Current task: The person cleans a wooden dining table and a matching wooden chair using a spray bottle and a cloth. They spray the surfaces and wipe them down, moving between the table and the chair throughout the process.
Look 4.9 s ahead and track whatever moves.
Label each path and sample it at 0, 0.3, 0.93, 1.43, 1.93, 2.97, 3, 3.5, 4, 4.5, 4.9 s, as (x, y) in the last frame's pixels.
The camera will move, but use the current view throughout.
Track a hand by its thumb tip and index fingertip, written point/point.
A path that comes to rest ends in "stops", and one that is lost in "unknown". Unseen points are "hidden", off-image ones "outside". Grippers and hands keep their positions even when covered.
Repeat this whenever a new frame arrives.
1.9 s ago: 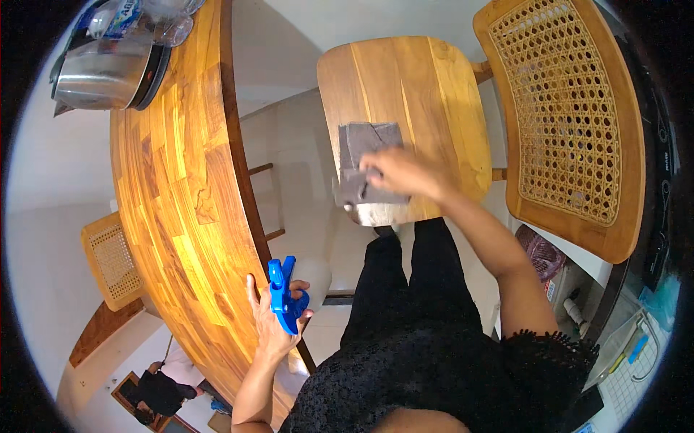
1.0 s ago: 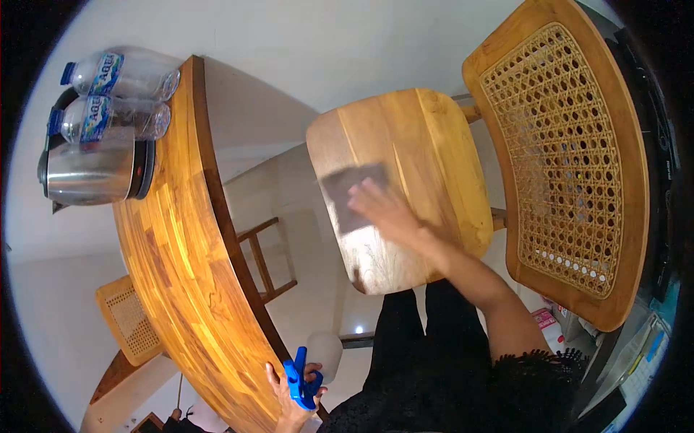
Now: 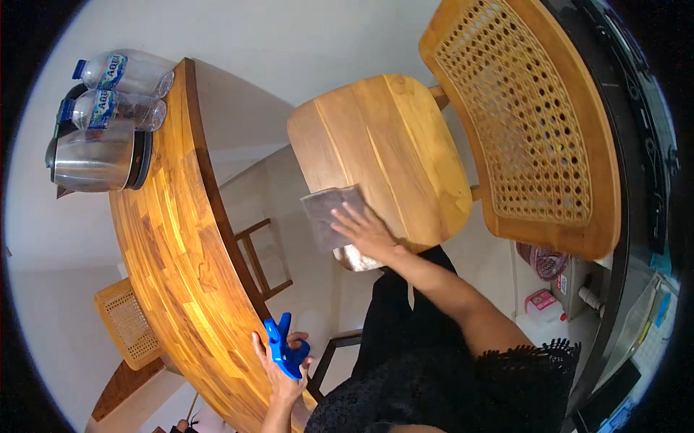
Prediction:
gray-brown cleaning cloth: (335, 216) (439, 184) (381, 229) (505, 243) (578, 90) (602, 178) (601, 160) outside (456, 90) (538, 198) (606, 147)
white spray bottle with blue trigger: (291, 346) (296, 336) (299, 339) (307, 348) (411, 313) (310, 203) (302, 204) (288, 188) (288, 201) (315, 198) (320, 195)
left hand: (309, 350)/(302, 344) (313, 347)/(303, 341) (318, 353)/(300, 332) (323, 358)/(314, 334) (425, 331)/(422, 314) (323, 214)/(315, 191) (315, 213)/(308, 191) (307, 202)/(295, 187) (309, 211)/(296, 201) (322, 200)/(311, 170) (333, 201)/(325, 186)
right hand: (357, 232)/(337, 222) (430, 208)/(428, 189) (388, 248)/(379, 230) (502, 279)/(503, 266) (566, 139)/(568, 87) (593, 224)/(595, 177) (594, 212)/(594, 165) (448, 10)/outside (467, 131)/(460, 118) (535, 236)/(525, 215) (603, 185)/(607, 133)

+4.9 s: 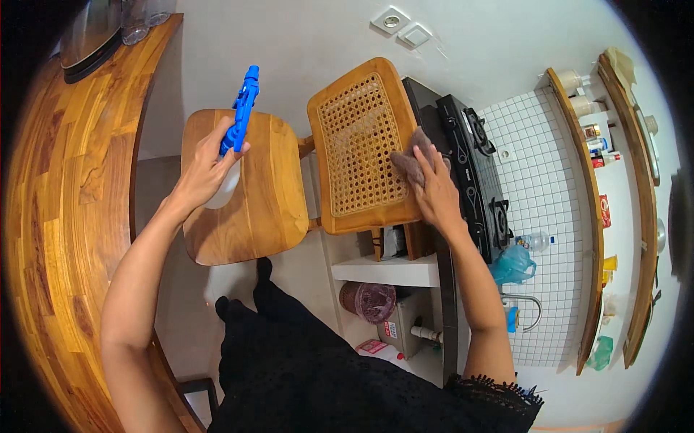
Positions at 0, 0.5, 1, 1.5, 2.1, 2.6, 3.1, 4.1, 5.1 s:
gray-brown cleaning cloth: (419, 159) (381, 61) (319, 131) (316, 198) (286, 152) (276, 136) (292, 204) (338, 242) (51, 241)
white spray bottle with blue trigger: (233, 141) (240, 142) (235, 141) (203, 127) (209, 131) (202, 143) (216, 144) (171, 389) hidden
left hand: (242, 146)/(238, 136) (237, 162)/(239, 143) (242, 154)/(234, 142) (217, 112)/(211, 110) (224, 134)/(209, 132) (221, 159)/(203, 151) (230, 150)/(218, 141) (188, 416)/(175, 360) unknown
right hand: (416, 185)/(419, 149) (373, 71)/(374, 55) (310, 152)/(307, 144) (302, 214)/(293, 201) (263, 145)/(272, 129) (255, 139)/(261, 128) (276, 218)/(272, 201) (345, 231)/(361, 218) (64, 259)/(53, 261)

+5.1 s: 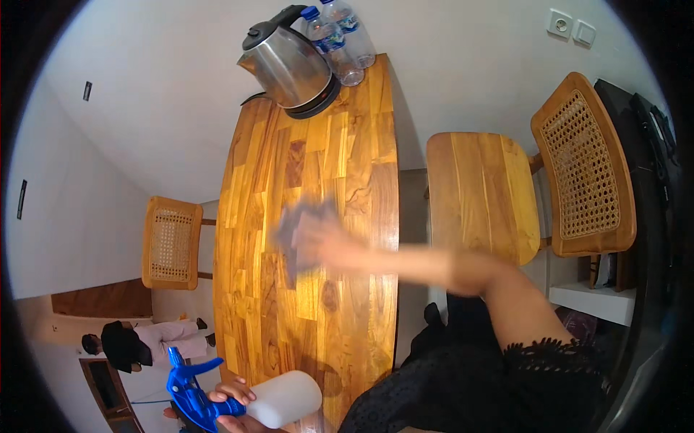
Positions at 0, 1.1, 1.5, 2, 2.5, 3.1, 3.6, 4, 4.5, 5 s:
gray-brown cleaning cloth: (306, 236) (320, 205) (322, 157) (253, 144) (231, 154) (319, 165) (339, 153) (350, 170) (245, 221) (233, 198)
white spray bottle with blue trigger: (241, 399) (466, 226) (469, 174) (448, 142) (448, 143) (454, 148) (473, 158) (479, 165) (504, 177) (479, 173)
left hand: (214, 416)/(219, 392) (342, 212)/(318, 187) (353, 161)/(328, 136) (266, 132)/(253, 129) (234, 145)/(224, 145) (342, 180)/(327, 152) (368, 165)/(350, 137) (381, 180)/(362, 151) (260, 208)/(241, 202) (242, 182)/(225, 182)
right hand: (318, 251)/(305, 250) (449, 238)/(473, 170) (453, 183)/(459, 159) (437, 151)/(438, 124) (438, 153)/(443, 148) (444, 162)/(440, 134) (463, 171)/(459, 140) (471, 177)/(465, 140) (494, 183)/(497, 173) (473, 184)/(464, 153)

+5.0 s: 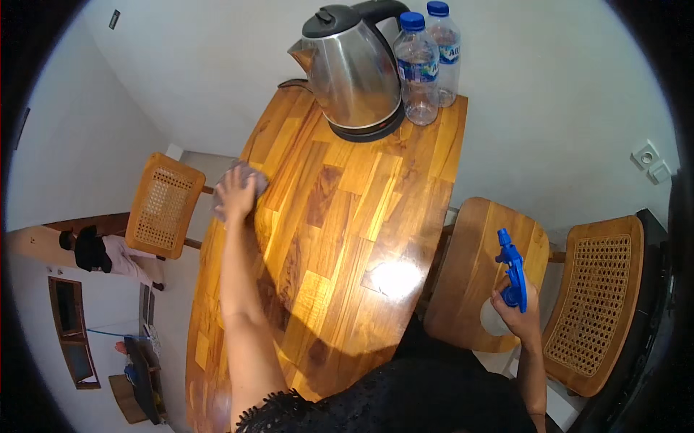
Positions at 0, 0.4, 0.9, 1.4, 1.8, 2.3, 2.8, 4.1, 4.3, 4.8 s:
gray-brown cleaning cloth: (241, 189) (232, 218) (349, 193) (234, 258) (376, 310) (358, 276) (341, 244) (302, 334) (309, 336) (331, 275)
white spray bottle with blue trigger: (506, 288) (506, 290) (497, 320) (458, 376) (460, 398) (482, 351) (445, 369) (428, 421) (430, 417) (451, 389)
left hand: (255, 176)/(237, 168) (248, 204)/(230, 195) (379, 204)/(366, 169) (252, 251)/(235, 232) (407, 333)/(410, 297) unknown
right hand: (495, 296)/(503, 261) (494, 297)/(503, 262) (484, 326)/(496, 296) (441, 383)/(451, 363) (441, 402)/(452, 381) (467, 357)/(479, 332) (430, 379)/(444, 343) (416, 425)/(431, 400) (418, 420)/(435, 395) (439, 393)/(454, 369)

